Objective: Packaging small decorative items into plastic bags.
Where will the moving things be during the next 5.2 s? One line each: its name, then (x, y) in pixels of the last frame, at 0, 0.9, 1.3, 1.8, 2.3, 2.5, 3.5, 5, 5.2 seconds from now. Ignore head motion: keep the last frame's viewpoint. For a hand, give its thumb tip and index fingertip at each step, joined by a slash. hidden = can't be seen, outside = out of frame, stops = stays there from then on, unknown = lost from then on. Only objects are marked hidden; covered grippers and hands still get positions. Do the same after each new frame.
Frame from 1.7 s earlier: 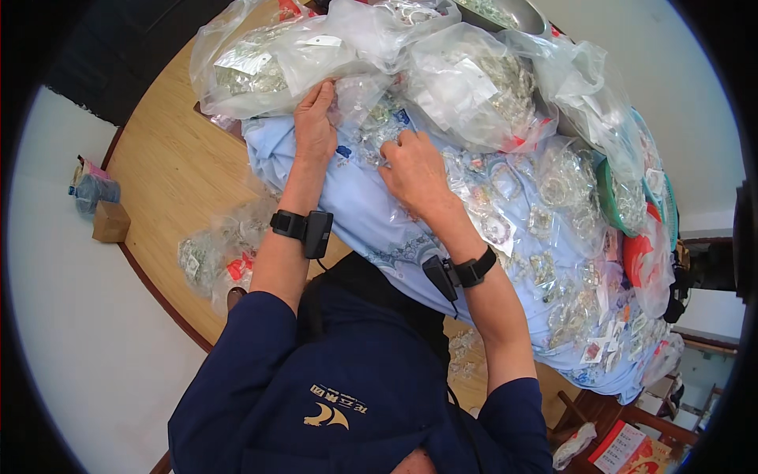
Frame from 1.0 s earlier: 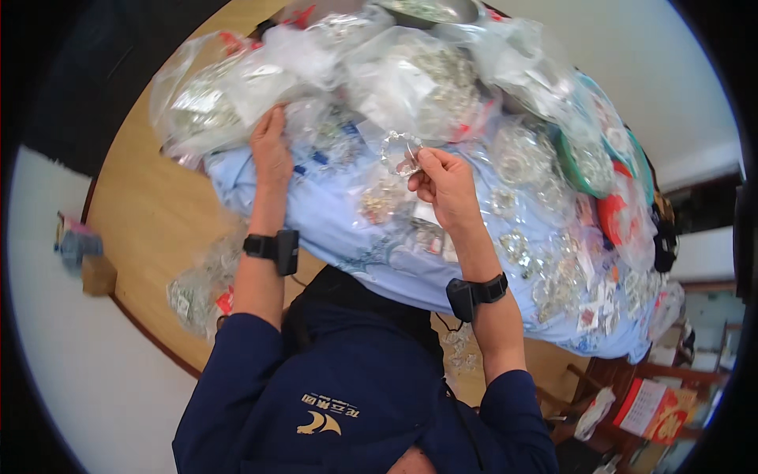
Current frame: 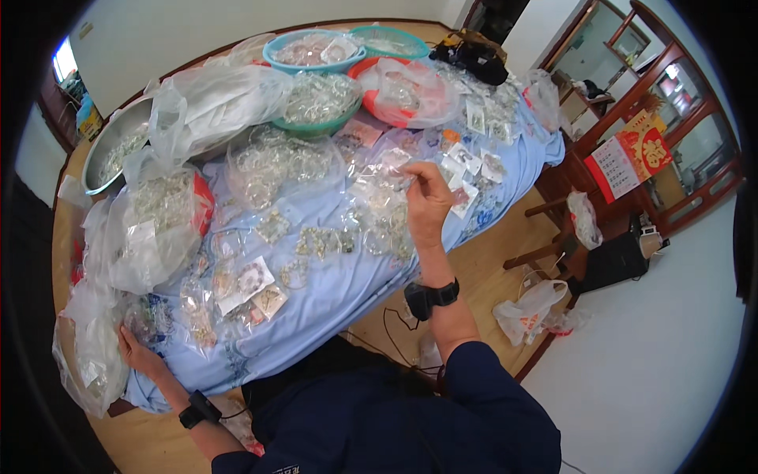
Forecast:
small bagged silvery bracelet: (386, 178) (372, 174) (419, 138) (396, 98) hidden hidden hidden hidden hidden
left hand: (122, 329)/(120, 322) (125, 326)/(123, 318) (125, 328)/(123, 321) (126, 326)/(123, 319) (130, 325)/(127, 319) (128, 322)/(124, 317) (147, 318)/(131, 311) (141, 328)/(129, 317) (140, 328)/(128, 317)
right hand: (412, 178)/(406, 171) (404, 181)/(394, 162) (432, 133)/(436, 115) (405, 102)/(403, 94) (420, 97)/(412, 89) (409, 132)/(398, 118) (166, 310)/(164, 307) (202, 299)/(182, 270) (205, 294)/(188, 264)

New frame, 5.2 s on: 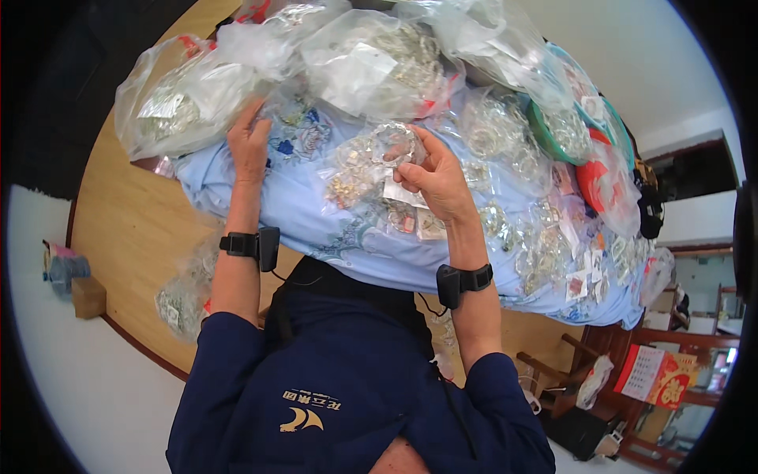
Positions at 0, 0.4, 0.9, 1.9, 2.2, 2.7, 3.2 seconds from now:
bagged clear bead bracelet: (392, 145) (426, 151) (534, 192) (565, 228) (565, 229) (549, 222) (506, 197)
left hand: (264, 121)/(261, 101) (272, 125)/(275, 107) (301, 140)/(302, 126) (299, 136)/(303, 156) (251, 115)/(285, 133) (269, 149)/(279, 160) (264, 147)/(278, 158)
right hand: (399, 167)/(399, 128) (442, 173)/(444, 139) (536, 201)/(543, 188) (574, 252)/(575, 243) (575, 252)/(576, 243) (560, 238)/(559, 229) (522, 212)/(519, 203)

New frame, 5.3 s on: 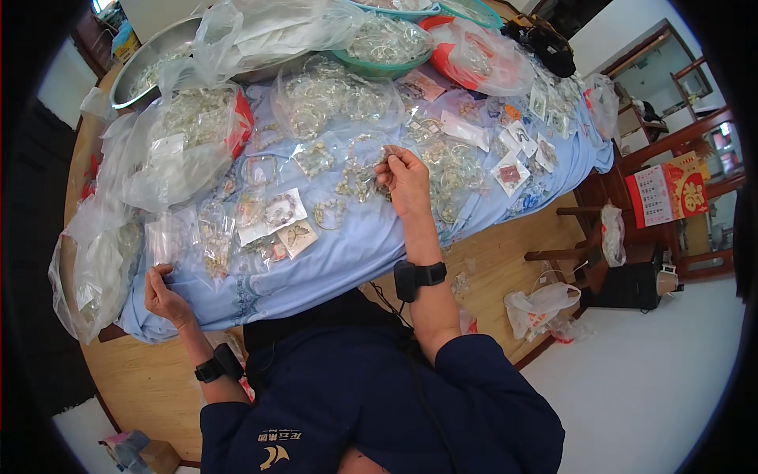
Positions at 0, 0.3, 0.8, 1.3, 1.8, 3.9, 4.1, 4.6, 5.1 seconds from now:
bagged clear bead bracelet: (366, 152) (368, 152) (367, 148) (369, 107) hidden hidden hidden hidden hidden
bagged purple bead bracelet: hidden hidden hidden hidden hidden (181, 240) (181, 240) (176, 230) (192, 224)
large white plastic bag of packets: (97, 270) (97, 270) (97, 270) (97, 270) (97, 270) (93, 280) (92, 281) stops
left hand: (150, 272)/(166, 270) (150, 273)/(166, 271) (151, 271)/(167, 270) (152, 271)/(168, 270) (151, 279)/(166, 276) (135, 276)/(138, 268) stops
right hand: (390, 157)/(384, 149) (391, 157)/(386, 150) (392, 155)/(387, 148) (393, 107)/(390, 99) (388, 131)/(382, 124) (234, 204)/(222, 184) (180, 237)/(182, 220) (175, 232)/(178, 220) (195, 214)/(193, 219)

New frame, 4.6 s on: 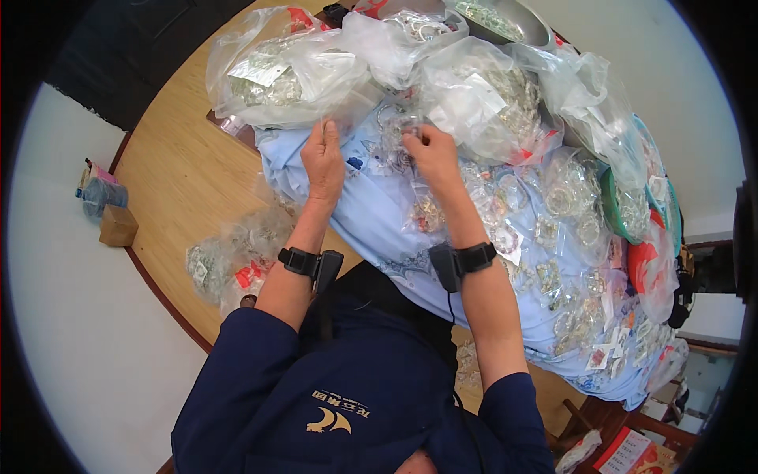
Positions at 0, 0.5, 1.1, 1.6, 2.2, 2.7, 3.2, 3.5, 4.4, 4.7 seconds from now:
bagged purple bead bracelet: (400, 140) (437, 162) (411, 144) (413, 145) (533, 270) (515, 279) (517, 283) stops
stack of empty clear zip bags: hidden hidden hidden hidden (402, 142) (384, 132) stops
bagged multicolored bead bracelets: (425, 214) (425, 214) (425, 214) (425, 214) (425, 214) (425, 214) (423, 202) (460, 204) (518, 227) (518, 227)
left hand: (331, 122)/(338, 119) (336, 123)/(339, 121) (337, 123)/(340, 118) (342, 124)/(344, 121) (391, 164)/(395, 139) (422, 214)/(441, 171) (400, 185)/(419, 161) (435, 206)/(452, 176) (496, 205)/(495, 185) (502, 202)/(493, 185)
right hand: (402, 141)/(409, 135) (454, 163)/(442, 161) (414, 125)/(412, 129) (422, 123)/(420, 125) (556, 245)/(550, 245) (536, 257)/(530, 257) (540, 263)/(533, 265) (542, 263)/(535, 264) (547, 269)/(542, 268) (545, 267)/(544, 262)

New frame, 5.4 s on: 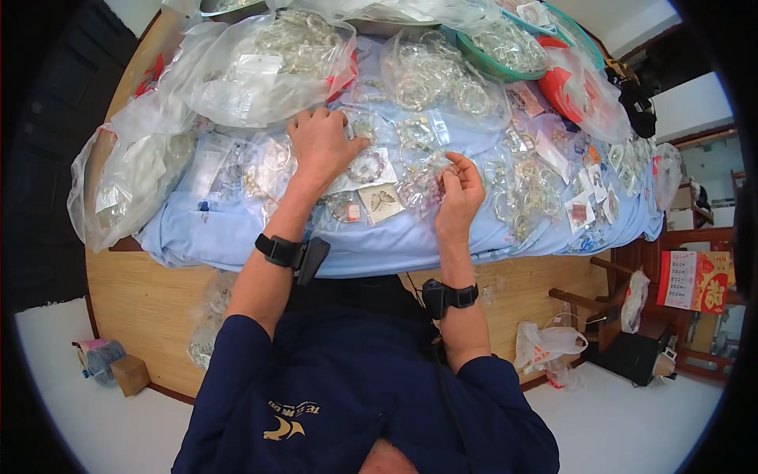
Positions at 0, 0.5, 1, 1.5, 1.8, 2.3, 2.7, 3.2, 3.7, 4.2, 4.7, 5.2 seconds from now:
bagged purple bead bracelet: (423, 187) (428, 192) (425, 199) (448, 202) hidden hidden hidden hidden hidden hidden hidden hidden
small bagged pastel trinket: hidden (316, 121) (261, 165) (260, 172) (260, 172) (260, 172) (260, 172) (260, 172) (260, 172) hidden hidden hidden
left hand: (355, 139)/(342, 126) (319, 132)/(310, 131) (254, 171)/(248, 156) (244, 177)/(230, 163) (250, 185)/(245, 173) (398, 429)/(486, 395) (463, 436)/(531, 405) (511, 424)/(532, 401) (362, 261)/(370, 227) (281, 168)/(294, 148) (267, 165)/(268, 158) (264, 153)/(280, 131)
right hand: (447, 171)/(447, 156) (456, 174)/(453, 165) (447, 173)/(440, 168) (469, 168)/(468, 160) (463, 167)/(461, 159) (458, 166)/(455, 159) (463, 166)/(459, 161) (469, 163)/(465, 157) (462, 178)/(463, 164) (452, 212)/(451, 190) stops

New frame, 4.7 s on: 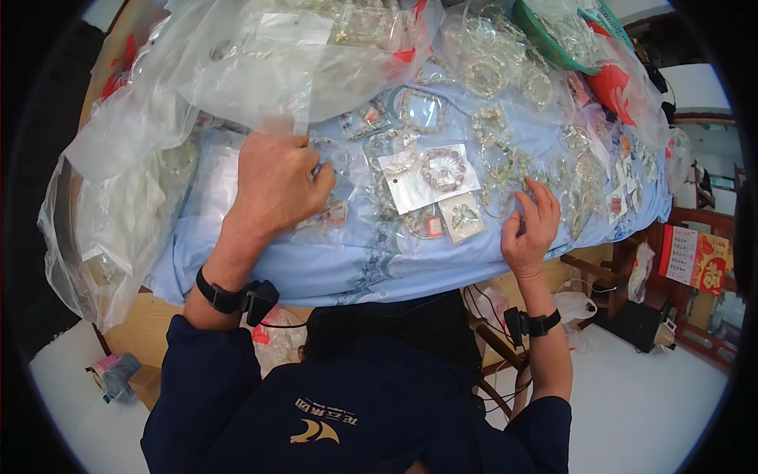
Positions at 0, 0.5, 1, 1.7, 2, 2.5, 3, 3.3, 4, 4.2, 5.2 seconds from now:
purple bracelet on white card: (430, 175) (430, 175) (430, 175) (430, 175) (430, 175) (438, 159) (401, 118) (400, 119) (429, 159) (439, 151) (439, 151)
small bagged ornament with red tag: (368, 117) (368, 117) (395, 112) (403, 113) (403, 113) (403, 113) hidden hidden hidden hidden hidden
left hand: (310, 169)/(309, 159) (307, 154)/(325, 122) (345, 139)/(353, 121) (312, 156)/(313, 133) (319, 161)/(318, 133) (407, 181)/(418, 157) (370, 120)/(371, 111) (365, 118)/(363, 108) (404, 186)/(407, 170) (404, 186)/(400, 157) (463, 168)/(474, 131)
right hand: (521, 214)/(522, 193) (518, 211)/(520, 191) (517, 210)/(519, 190) (519, 208)/(519, 192) (521, 207)/(520, 192) (519, 205)/(517, 193) (518, 205)/(516, 192) (521, 204)/(523, 188) (510, 217)/(508, 199) (503, 219)/(508, 197) (526, 208)/(537, 196)

